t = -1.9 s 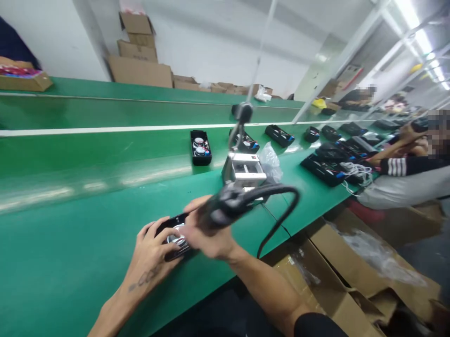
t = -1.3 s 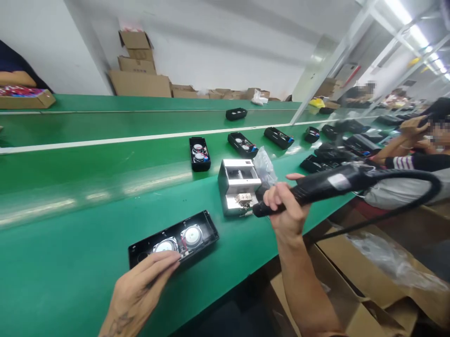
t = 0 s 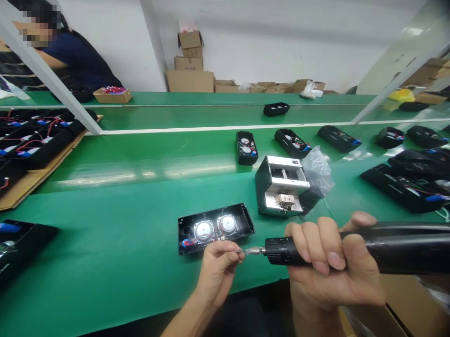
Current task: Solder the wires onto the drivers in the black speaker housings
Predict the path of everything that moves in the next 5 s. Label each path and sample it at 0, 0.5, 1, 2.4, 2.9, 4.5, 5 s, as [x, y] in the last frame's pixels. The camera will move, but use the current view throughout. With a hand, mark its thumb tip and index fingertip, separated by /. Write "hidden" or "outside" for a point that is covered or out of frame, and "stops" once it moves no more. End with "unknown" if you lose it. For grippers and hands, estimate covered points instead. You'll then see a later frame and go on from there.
black electric screwdriver: [362, 250] [359, 237] [294, 204] [272, 203] [299, 196] [297, 193] [297, 193]
black speaker housing: [215, 228] [214, 227] [213, 229] [211, 224] [212, 210] [197, 148] [197, 148]
left hand: [239, 255]/[230, 251] [232, 250]/[226, 233] [224, 241]/[225, 236] [225, 233]/[222, 233] [218, 200]/[216, 200] unknown
right hand: [350, 236]/[361, 223] [335, 223]/[357, 213] [254, 215]/[264, 204] [258, 204]/[268, 196] [279, 221]/[306, 207] unknown

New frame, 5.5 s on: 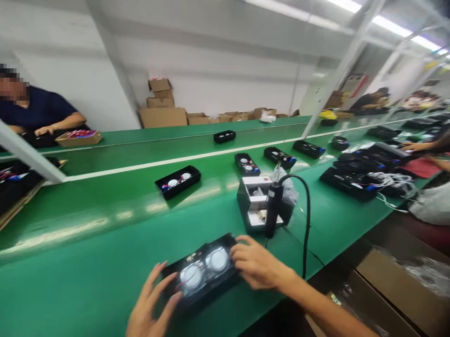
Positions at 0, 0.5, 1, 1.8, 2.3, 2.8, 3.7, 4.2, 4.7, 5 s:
black speaker housing: [202, 272] [214, 271] [219, 272] [224, 265] [223, 265] [212, 256] [212, 254] [212, 257] [220, 263] [224, 266]
left hand: [175, 294]/[179, 281] [195, 279]/[198, 273] [216, 267]/[209, 251] [209, 301]/[214, 280] [212, 292]/[218, 283] [208, 260]/[200, 259] [209, 259]/[201, 256] [208, 262]/[202, 256] [211, 292]/[210, 284] [207, 293]/[211, 291]
right hand: [237, 273]/[232, 275] [221, 244]/[215, 245] [223, 252]/[226, 244] [232, 281]/[225, 291] [229, 286]/[216, 288] [213, 261]/[210, 252] [213, 259]/[212, 252] [212, 266]/[212, 254] [235, 259]/[227, 247] [264, 211]/[275, 201]

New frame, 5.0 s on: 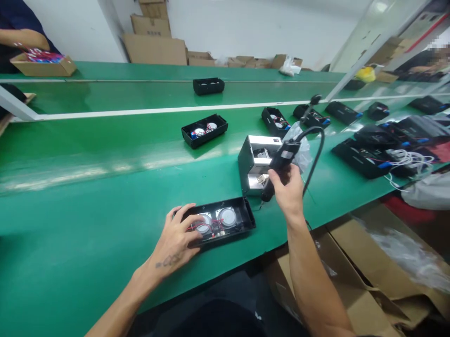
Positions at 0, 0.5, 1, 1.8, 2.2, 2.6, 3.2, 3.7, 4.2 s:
black electric screwdriver: [279, 168] [378, 170] [333, 170] [223, 197] [214, 210] [345, 166] [339, 183] [286, 189] [266, 210]
black speaker housing: [217, 223] [226, 213] [223, 212] [194, 216] [188, 213] [209, 214] [210, 214] [206, 212] [200, 207]
left hand: [198, 241]/[202, 240] [201, 231]/[203, 233] [204, 229]/[205, 230] [207, 229]/[214, 222] [206, 228]/[213, 217] [192, 233]/[193, 231] [217, 227]/[214, 222] [217, 227]/[214, 223] [217, 226]/[211, 230]
right hand: [268, 174]/[283, 166] [313, 162]/[322, 159] [279, 174]/[286, 164] [192, 214]/[200, 201] [183, 227]/[190, 222] [277, 167]/[289, 155] [279, 188]/[286, 178] [242, 196]/[249, 186] [219, 218]/[227, 212]

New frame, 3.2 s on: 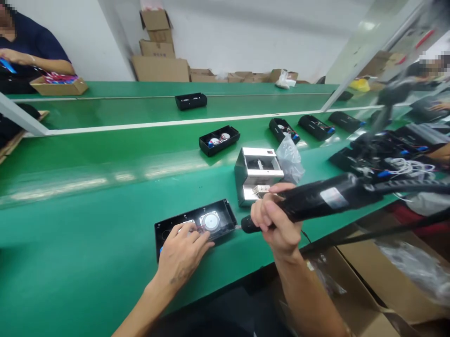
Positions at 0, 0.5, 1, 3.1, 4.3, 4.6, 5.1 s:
black electric screwdriver: [313, 199] [265, 203] [249, 223] [268, 183] stops
black speaker housing: [197, 228] [195, 228] [194, 228] [190, 144] stops
black speaker housing: hidden hidden hidden [142, 260] [195, 232] [194, 233] [185, 227]
left hand: [211, 240]/[208, 234] [211, 240]/[208, 235] [210, 239]/[205, 242] [183, 256]/[185, 231] [185, 259]/[193, 235] [185, 256]/[197, 237] [189, 233]/[192, 205]
right hand: [265, 201]/[272, 191] [230, 209]/[237, 199] [209, 231]/[217, 225] [197, 251]/[189, 250] [208, 248]/[200, 253] [209, 255]/[198, 254] [193, 231]/[191, 221]

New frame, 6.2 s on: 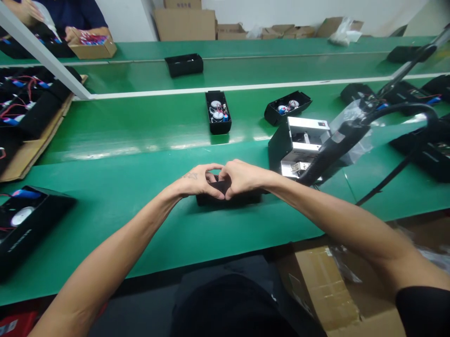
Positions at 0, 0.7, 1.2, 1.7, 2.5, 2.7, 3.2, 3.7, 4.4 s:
black electric screwdriver: [333, 151] [333, 151] [333, 151] [375, 164] [395, 170] [372, 171] [338, 184] [343, 190] [398, 166]
black speaker housing: [229, 193] [230, 193] [236, 201] [238, 202] [241, 196] stops
left hand: [224, 199]/[226, 173] [224, 200]/[226, 179] [222, 218]/[227, 215] [224, 217]/[229, 216] [232, 212]/[234, 211] [231, 213]/[234, 211] [232, 213]/[235, 211] [232, 212]/[235, 211] [231, 210]/[234, 207]
right hand: [227, 199]/[229, 190] [225, 201]/[227, 191] [314, 167]/[337, 151] [341, 162]/[350, 158] [308, 176]/[324, 162] [295, 177]/[308, 165] [278, 186]/[290, 181] [289, 184]/[301, 174] [310, 173]/[325, 160]

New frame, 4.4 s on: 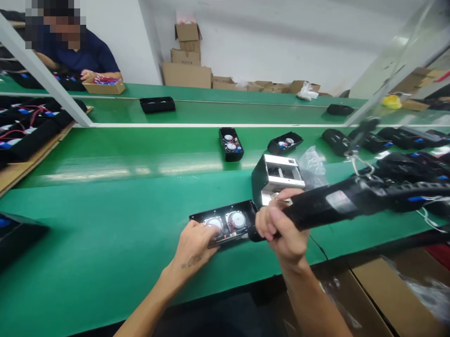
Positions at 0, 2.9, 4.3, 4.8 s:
black electric screwdriver: [323, 205] [291, 191] stops
black speaker housing: [224, 225] [193, 150] stops
black speaker housing: [18, 239] [113, 245] [209, 228] [212, 231]
left hand: [215, 240]/[218, 236] [181, 248]/[180, 223] [200, 251]/[211, 229] [203, 250]/[216, 229]
right hand: [272, 207]/[282, 197] [199, 252]/[191, 245] [217, 242]/[212, 249] [220, 253]/[213, 252]

